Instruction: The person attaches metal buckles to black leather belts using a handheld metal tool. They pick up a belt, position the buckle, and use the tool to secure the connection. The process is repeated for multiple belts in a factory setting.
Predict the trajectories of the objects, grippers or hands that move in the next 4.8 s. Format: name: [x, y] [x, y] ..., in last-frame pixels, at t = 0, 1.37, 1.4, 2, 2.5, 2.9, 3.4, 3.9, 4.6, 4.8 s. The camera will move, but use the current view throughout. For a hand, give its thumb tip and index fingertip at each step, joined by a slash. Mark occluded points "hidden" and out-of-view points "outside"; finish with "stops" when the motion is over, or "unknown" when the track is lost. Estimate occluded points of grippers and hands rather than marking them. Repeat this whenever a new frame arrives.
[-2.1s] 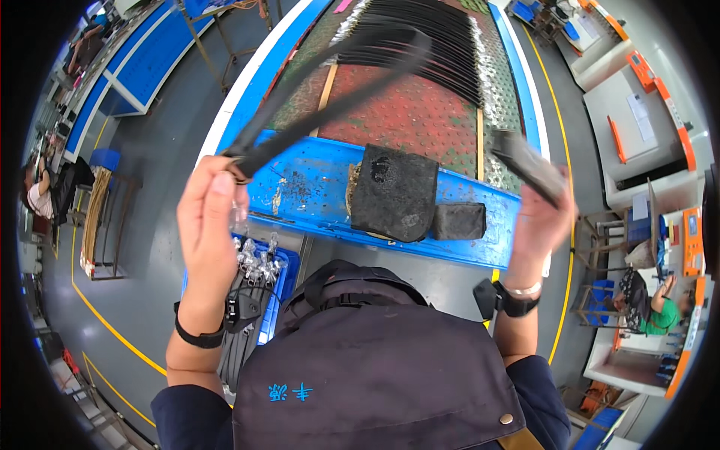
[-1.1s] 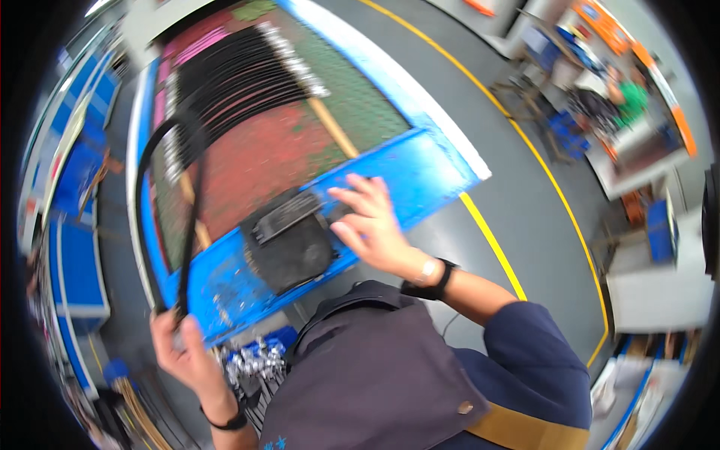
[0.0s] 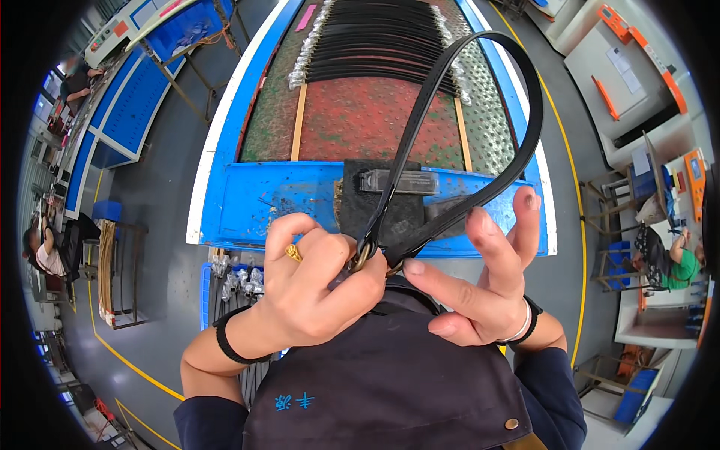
black leather strap with metal clasps: [503, 39] [469, 158] [467, 158] [445, 114] [457, 119] [478, 134] [476, 129] [473, 132] [472, 139] [471, 139]
left hand: [368, 270]/[376, 262] [326, 271]/[325, 264] [326, 273]/[325, 267] [302, 264]/[302, 253] [297, 258]/[296, 242] [314, 268]/[317, 254] [316, 275]/[321, 266] [320, 290]/[329, 272] stops
right hand: [423, 327]/[411, 270] [428, 304]/[413, 272] [423, 305]/[407, 273] [496, 263]/[479, 242] [466, 238]/[462, 228] [492, 264]/[472, 228] [472, 273]/[442, 231] [446, 328]/[406, 264] [443, 329]/[407, 265] [440, 329]/[405, 264]

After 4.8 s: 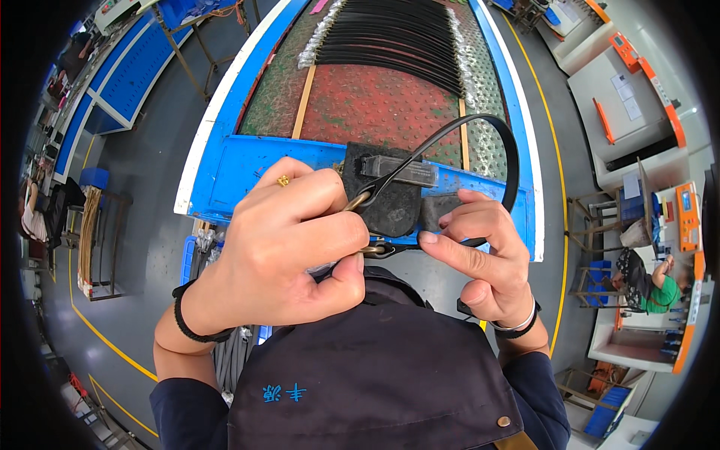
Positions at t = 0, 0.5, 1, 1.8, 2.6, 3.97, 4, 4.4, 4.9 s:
black leather strap with metal clasps: [499, 125] [499, 124] [504, 117] [495, 95] [476, 35] [466, 84] [464, 92] [468, 104] [408, 94]
left hand: [331, 263]/[346, 243] [331, 265]/[343, 245] [324, 257]/[339, 246] [315, 241]/[317, 228] [337, 191]/[332, 194] [303, 97]/[309, 101] [294, 93]/[301, 96] [276, 62]/[285, 49] [284, 84]/[281, 82]
right hand: [455, 307]/[420, 240] [463, 307]/[428, 232] [481, 355]/[437, 288] [481, 242]/[478, 218] [433, 237]/[439, 234] [514, 181]/[513, 189] [517, 186]/[517, 194] [547, 188]/[551, 190] [528, 161]/[532, 165]

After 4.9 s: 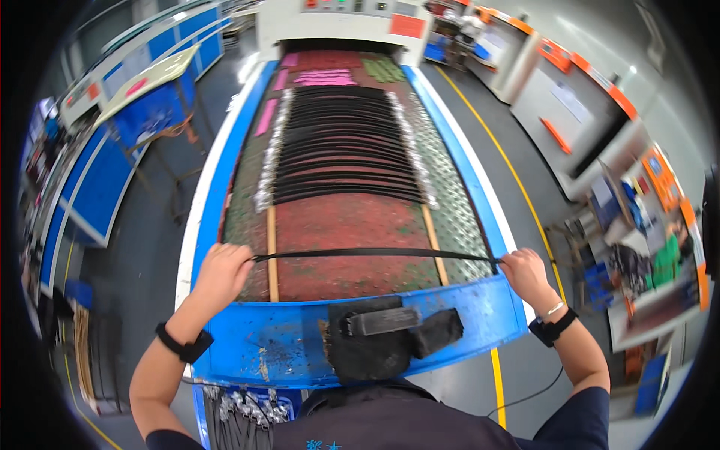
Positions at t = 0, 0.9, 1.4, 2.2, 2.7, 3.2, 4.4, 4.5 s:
black leather strap with metal clasps: [374, 252] [346, 202] [348, 201] [344, 197] stops
left hand: [249, 265]/[246, 264] [264, 214]/[263, 213] [265, 214]/[265, 212] [268, 213]/[266, 212] [265, 213]/[263, 211] [264, 214]/[257, 208] [283, 443]/[264, 439] [297, 441]/[276, 436]
right hand: [502, 265]/[507, 268] [433, 216]/[436, 218] [432, 212]/[434, 210] [431, 211]/[433, 209] [430, 211]/[432, 209] [435, 213]/[437, 207] [431, 365]/[435, 367] [428, 376]/[432, 378]

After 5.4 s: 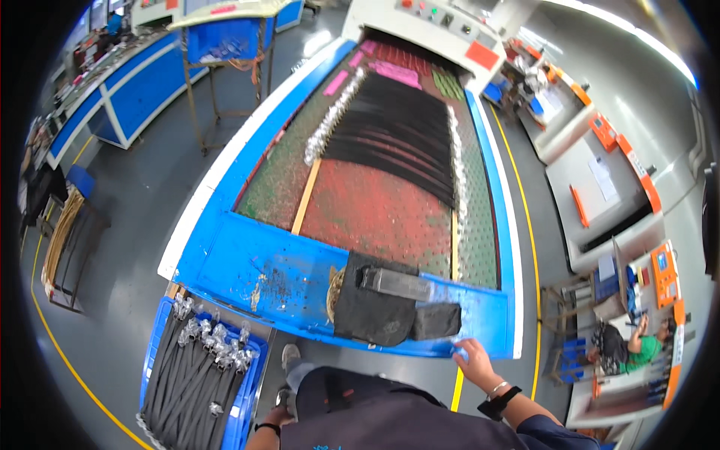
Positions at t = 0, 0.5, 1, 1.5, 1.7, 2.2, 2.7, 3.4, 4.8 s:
shiny metal stool: hidden [302, 413] [308, 427] [315, 394] [312, 394] [297, 391] [292, 406] [291, 406] hidden
left hand: [293, 416]/[288, 411] [306, 408]/[301, 407] [334, 410]/[330, 411] [320, 379]/[299, 366] [321, 404]/[309, 402] [313, 388]/[304, 381] [305, 409]/[297, 408] [304, 409]/[297, 409] [204, 422]/[200, 419]
right hand: [455, 357]/[457, 347] [465, 360]/[462, 349] [472, 345]/[475, 342] [476, 342]/[480, 337] [476, 342]/[480, 335] [470, 349]/[479, 340] [469, 351]/[482, 336] [464, 351]/[483, 336] [454, 361]/[462, 351]

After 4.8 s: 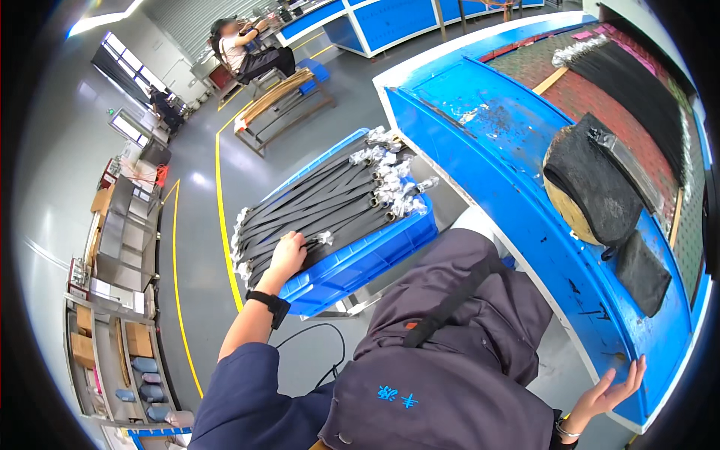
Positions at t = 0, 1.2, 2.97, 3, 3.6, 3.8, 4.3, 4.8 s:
handheld metal edge-paint applicator: [626, 166] [626, 166] [626, 166] [626, 166] [637, 173] [673, 194] [645, 256] [646, 258]
black leather strap with metal clasps: [276, 252] [525, 260] [567, 279] [570, 273] [626, 214] [624, 229] [618, 274] [616, 282]
left hand: [303, 249]/[302, 244] [409, 203]/[418, 197] [488, 230]/[504, 217] [488, 226]/[504, 212] [514, 188]/[525, 173] [522, 202]/[532, 190] [552, 226]/[562, 216] [552, 234]/[565, 222]

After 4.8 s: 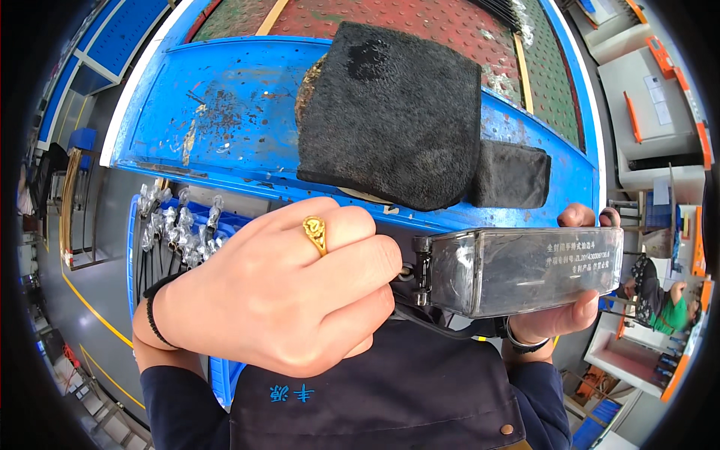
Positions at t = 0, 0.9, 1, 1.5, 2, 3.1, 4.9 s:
handheld metal edge-paint applicator: [518, 270] [538, 280] [531, 284] [524, 281] [575, 149] [443, 84] [443, 84]
black leather strap with metal clasps: [472, 331] [495, 242] [469, 332] [414, 302] [511, 258] [536, 253] [502, 269]
left hand: [351, 304]/[359, 287] [362, 313]/[362, 290] [367, 319]/[366, 293] [368, 326]/[362, 294] [324, 299]/[319, 284] [381, 296]/[404, 278] [389, 313]/[408, 293]
right hand: [602, 297]/[600, 197] [615, 295]/[611, 206] [610, 305]/[606, 204] [609, 300]/[603, 198] [642, 207]/[633, 149] [532, 205]/[530, 186] [492, 364]/[454, 286]

